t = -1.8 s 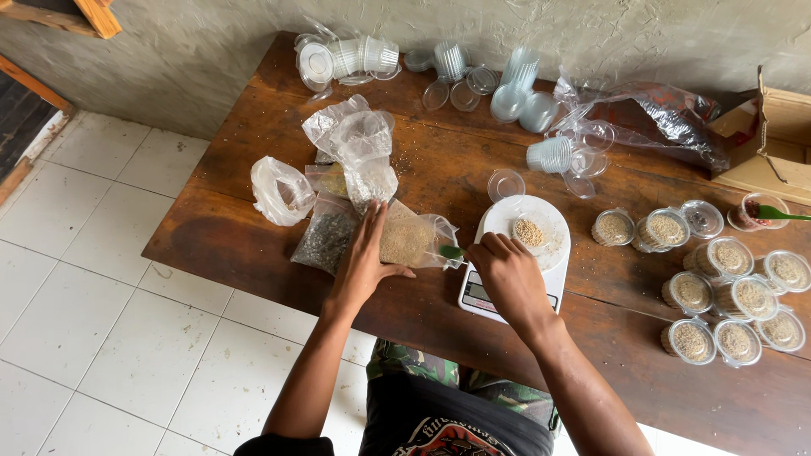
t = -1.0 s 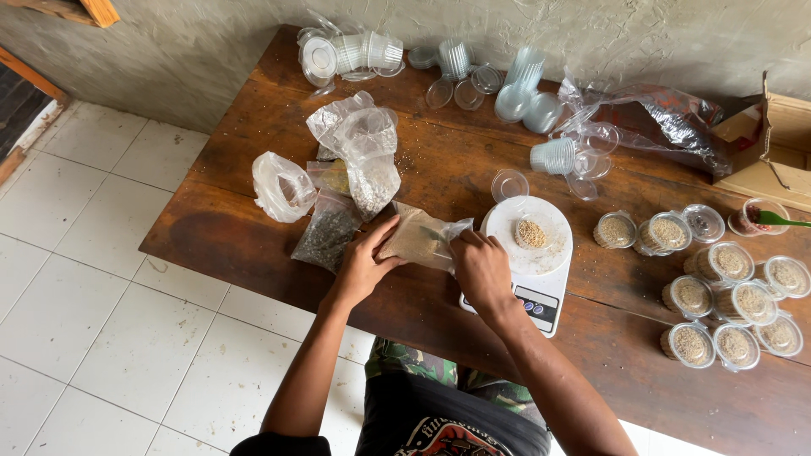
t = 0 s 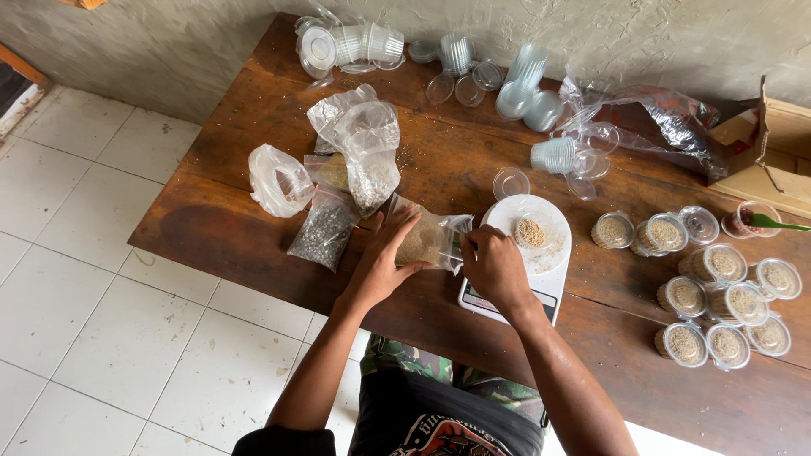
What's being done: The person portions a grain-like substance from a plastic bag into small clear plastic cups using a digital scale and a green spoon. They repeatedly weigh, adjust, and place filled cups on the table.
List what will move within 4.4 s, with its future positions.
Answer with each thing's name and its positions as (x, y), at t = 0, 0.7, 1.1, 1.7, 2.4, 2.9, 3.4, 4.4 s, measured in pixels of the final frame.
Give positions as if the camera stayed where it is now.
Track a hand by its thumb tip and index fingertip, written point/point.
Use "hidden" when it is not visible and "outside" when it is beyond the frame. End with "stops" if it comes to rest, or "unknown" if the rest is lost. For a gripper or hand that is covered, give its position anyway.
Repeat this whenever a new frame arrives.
green plastic spoon: (452, 239) (465, 243) (471, 244) (480, 242) (549, 233) (555, 232) (554, 232) (566, 222)
right hand: (466, 244)/(467, 249) (481, 244)/(480, 252) (490, 245)/(486, 250) (502, 244)/(498, 253) (578, 239)/(570, 250) (577, 240)/(574, 248) (574, 235)/(575, 240) (578, 230)/(582, 236)

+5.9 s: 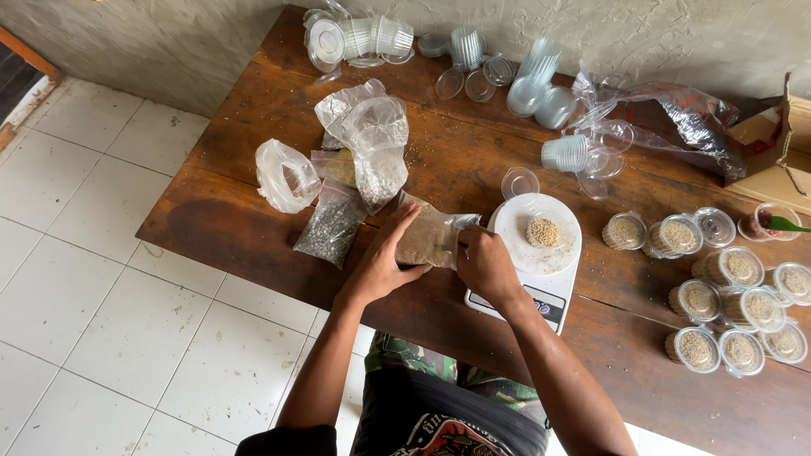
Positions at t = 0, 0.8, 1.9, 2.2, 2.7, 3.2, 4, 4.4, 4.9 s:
green plastic spoon: (447, 243) (475, 240) (485, 244) (489, 242) (497, 243) (548, 233) (567, 231) (575, 225) (584, 219)
right hand: (457, 241)/(456, 249) (493, 234)/(490, 239) (505, 238)/(502, 246) (515, 236)/(511, 244) (527, 237)/(519, 245) (576, 231)/(572, 239) (594, 231)/(593, 237) (594, 224)/(597, 235) (607, 221)/(607, 228)

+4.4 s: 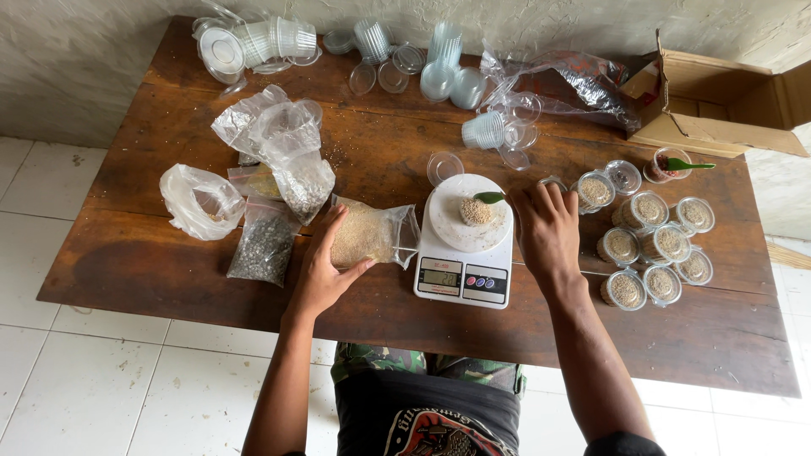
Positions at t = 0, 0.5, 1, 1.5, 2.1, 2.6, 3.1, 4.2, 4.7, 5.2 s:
green plastic spoon: (494, 198) (501, 190) (406, 234) (383, 240) (386, 232) (404, 228) (405, 230) (432, 227) (476, 209) (492, 204)
right hand: (511, 194)/(515, 204) (521, 189)/(522, 196) (420, 232)/(422, 233) (400, 244)/(399, 247) (407, 235)/(408, 241) (410, 221)/(414, 225) (418, 217)/(421, 224) (452, 213)/(452, 220) (499, 200)/(497, 207) (521, 194)/(519, 207)

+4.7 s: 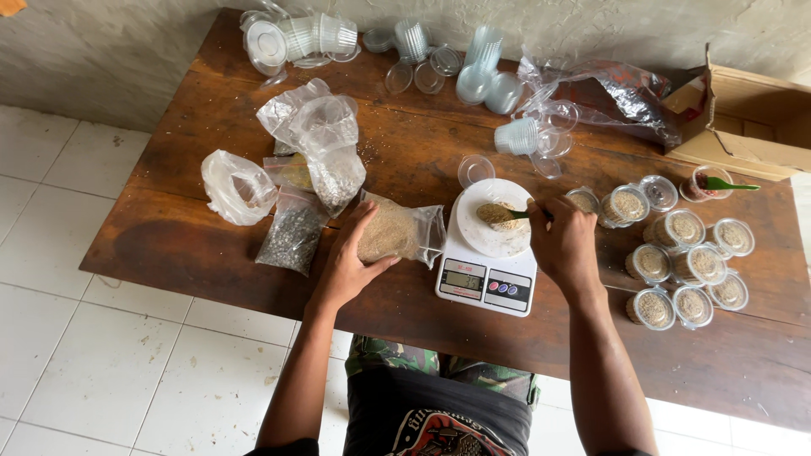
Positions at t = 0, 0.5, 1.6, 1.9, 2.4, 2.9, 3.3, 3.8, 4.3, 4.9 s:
green plastic spoon: (508, 214) (524, 210) (530, 204) (529, 202) (529, 199) (532, 203) (455, 234) (412, 243) (407, 236) (419, 234)
right hand: (533, 207)/(530, 214) (555, 203)/(551, 215) (547, 194)/(551, 201) (546, 195)/(550, 200) (548, 199)/(550, 211) (558, 197)/(555, 204) (468, 229)/(470, 231) (434, 238)/(435, 248) (430, 229)/(426, 236) (437, 226)/(433, 230)

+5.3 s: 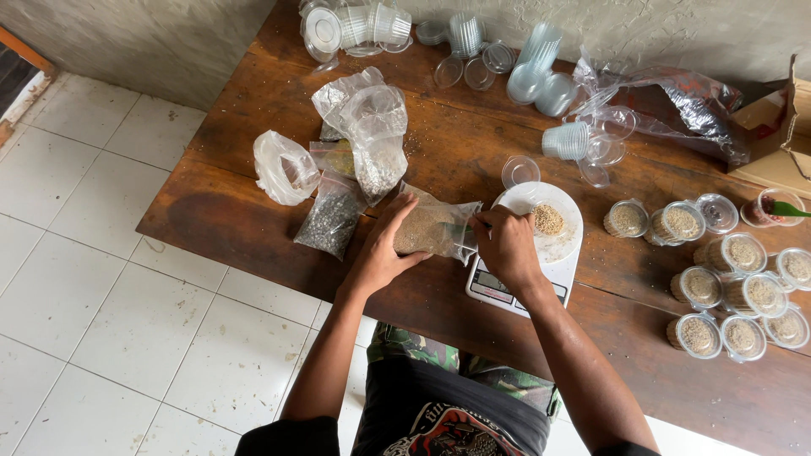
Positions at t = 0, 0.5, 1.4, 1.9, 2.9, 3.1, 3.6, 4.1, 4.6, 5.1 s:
green plastic spoon: (463, 229) (481, 231) (565, 218) (571, 217) (579, 206) (576, 207) (576, 209) (573, 206) (508, 228) (454, 241)
right hand: (474, 221)/(474, 224) (501, 223)/(500, 230) (589, 211)/(587, 220) (594, 212)/(598, 214) (602, 206)/(605, 209) (598, 213)/(598, 218) (609, 225)/(590, 228) (595, 214)/(597, 217) (526, 230)/(527, 229) (465, 236)/(466, 234)

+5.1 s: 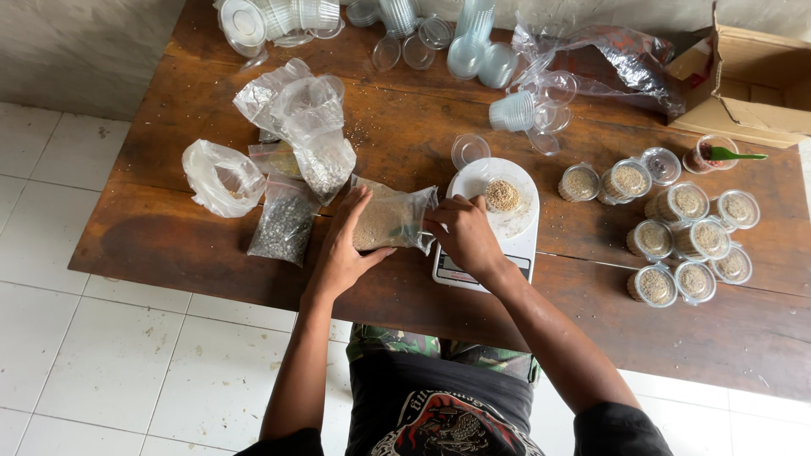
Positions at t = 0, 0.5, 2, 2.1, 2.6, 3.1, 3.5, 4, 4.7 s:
green plastic spoon: (412, 229) (434, 214) (523, 191) (531, 189) (534, 183) (532, 187) (527, 190) (531, 186) (448, 214)
right hand: (422, 223)/(423, 221) (449, 206)/(450, 206) (546, 190)/(548, 189) (554, 188)/(555, 187) (554, 185)/(556, 185) (554, 191)/(556, 190) (546, 192)/(550, 192) (554, 190)/(556, 189) (466, 210)/(465, 209)

